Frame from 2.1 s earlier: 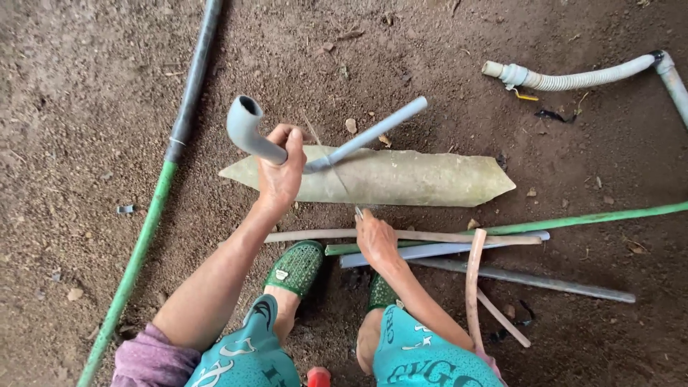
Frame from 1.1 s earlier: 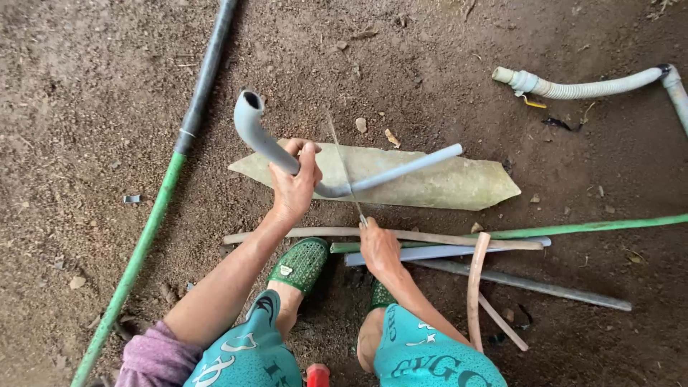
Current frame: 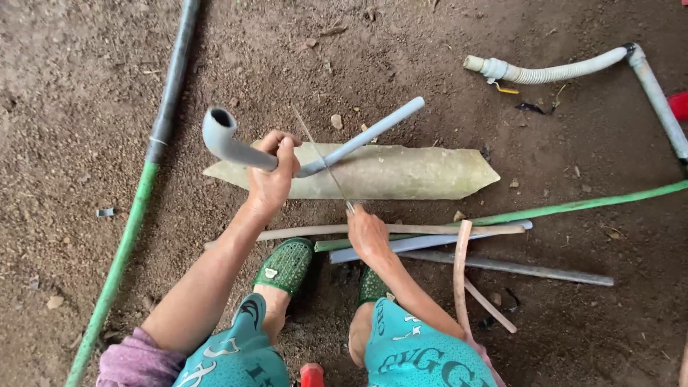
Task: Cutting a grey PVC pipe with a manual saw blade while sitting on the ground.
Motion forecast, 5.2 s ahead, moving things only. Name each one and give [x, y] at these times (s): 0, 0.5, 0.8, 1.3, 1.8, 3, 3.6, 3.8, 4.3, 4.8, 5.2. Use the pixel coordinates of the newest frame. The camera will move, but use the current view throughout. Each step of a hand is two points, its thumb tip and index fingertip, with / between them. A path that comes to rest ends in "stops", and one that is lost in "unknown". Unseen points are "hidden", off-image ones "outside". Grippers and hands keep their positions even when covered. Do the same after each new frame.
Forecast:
thin metal saw blade: [321, 157] [317, 150] [322, 160] [321, 155] [315, 147] [320, 145] [316, 142] [323, 153] [322, 150] [318, 143] [317, 144]
right hand: [349, 211]/[351, 219] [346, 204]/[348, 212] [350, 214]/[351, 222] [349, 205]/[353, 217] [345, 202]/[347, 208] [348, 201]/[351, 208] [344, 200]/[346, 205] [348, 210]/[351, 216] [347, 205]/[352, 215] [345, 197]/[347, 206] [347, 197]/[347, 205]

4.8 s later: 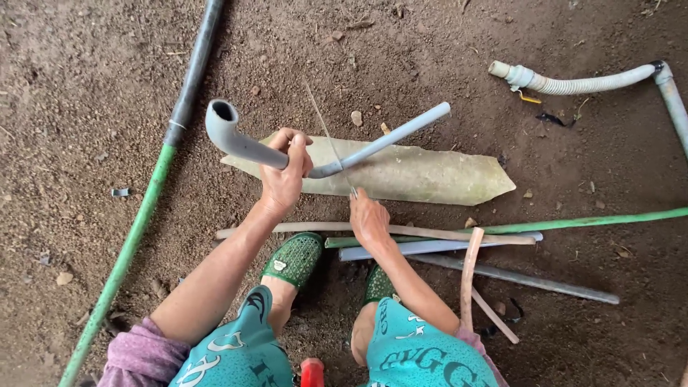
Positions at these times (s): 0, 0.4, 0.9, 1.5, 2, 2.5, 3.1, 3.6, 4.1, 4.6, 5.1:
thin metal saw blade: [329, 139] [328, 140] [331, 144] [335, 155] [329, 143] [327, 141] [333, 150] [329, 139] [328, 141] [330, 143] [334, 150]
right hand: [353, 194]/[354, 203] [355, 194]/[355, 202] [356, 200]/[357, 208] [360, 211]/[360, 219] [354, 199]/[354, 204] [354, 197]/[355, 206] [358, 206]/[359, 213] [354, 197]/[357, 204] [357, 200]/[357, 207] [355, 200]/[358, 207] [359, 207]/[360, 214]

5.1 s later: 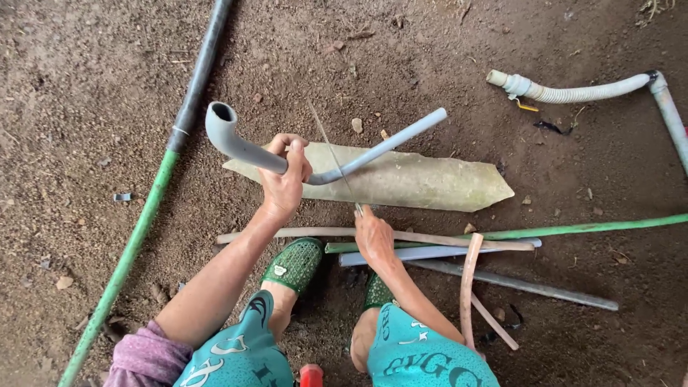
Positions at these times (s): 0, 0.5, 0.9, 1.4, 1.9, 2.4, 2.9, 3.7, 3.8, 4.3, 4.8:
left hand: [295, 140]/[306, 145] [294, 140]/[306, 144] [294, 141]/[306, 145] [295, 144]/[306, 147] [294, 143]/[306, 147] [296, 144]/[308, 147] [297, 144]/[308, 149] [308, 157]/[317, 159] [307, 157]/[315, 157] [310, 159]/[318, 159] [313, 160]/[319, 159]

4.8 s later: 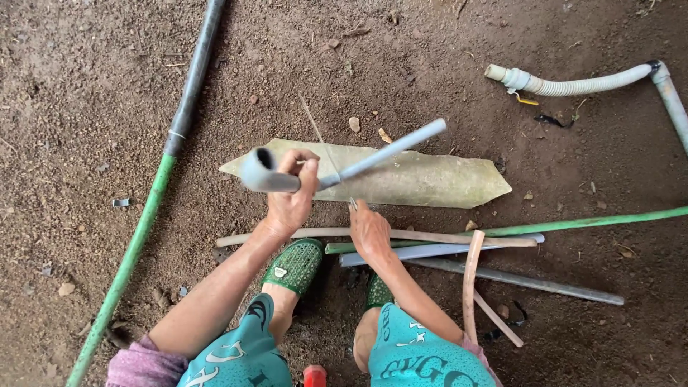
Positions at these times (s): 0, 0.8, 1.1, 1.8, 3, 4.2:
bent grey PVC pipe: [324, 183] [324, 183] [325, 183] [327, 183] [321, 193] [313, 158]
thin metal saw blade: [327, 152] [327, 145] [330, 154] [327, 153] [347, 157] [395, 143]
left hand: [311, 160]/[317, 158] [328, 201]/[336, 202] [331, 209]/[339, 208] [321, 193]/[331, 194] [332, 225]/[339, 227] [320, 188]/[318, 200]
right hand: [352, 207]/[354, 214] [350, 205]/[352, 211] [356, 212]/[357, 220] [355, 207]/[358, 217] [369, 219]/[366, 225] [397, 213]/[391, 215]

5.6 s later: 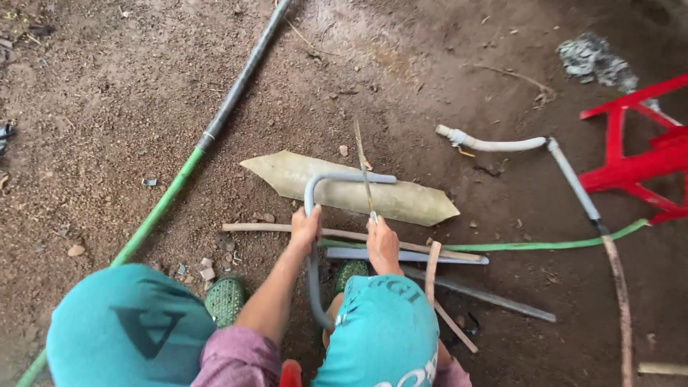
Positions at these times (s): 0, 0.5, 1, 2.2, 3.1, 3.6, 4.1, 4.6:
bent grey PVC pipe: [311, 185] [327, 201] [333, 200] [335, 203] stops
thin metal saw blade: [363, 169] [342, 161] [345, 156] [350, 151] stops
left hand: [318, 206]/[317, 218] [326, 225]/[335, 240] [330, 224]/[338, 241] [336, 224]/[340, 237] stops
right hand: [372, 221]/[375, 219] [357, 215]/[360, 212] [360, 209]/[358, 214] [359, 211]/[363, 216] [359, 207]/[361, 213] stops

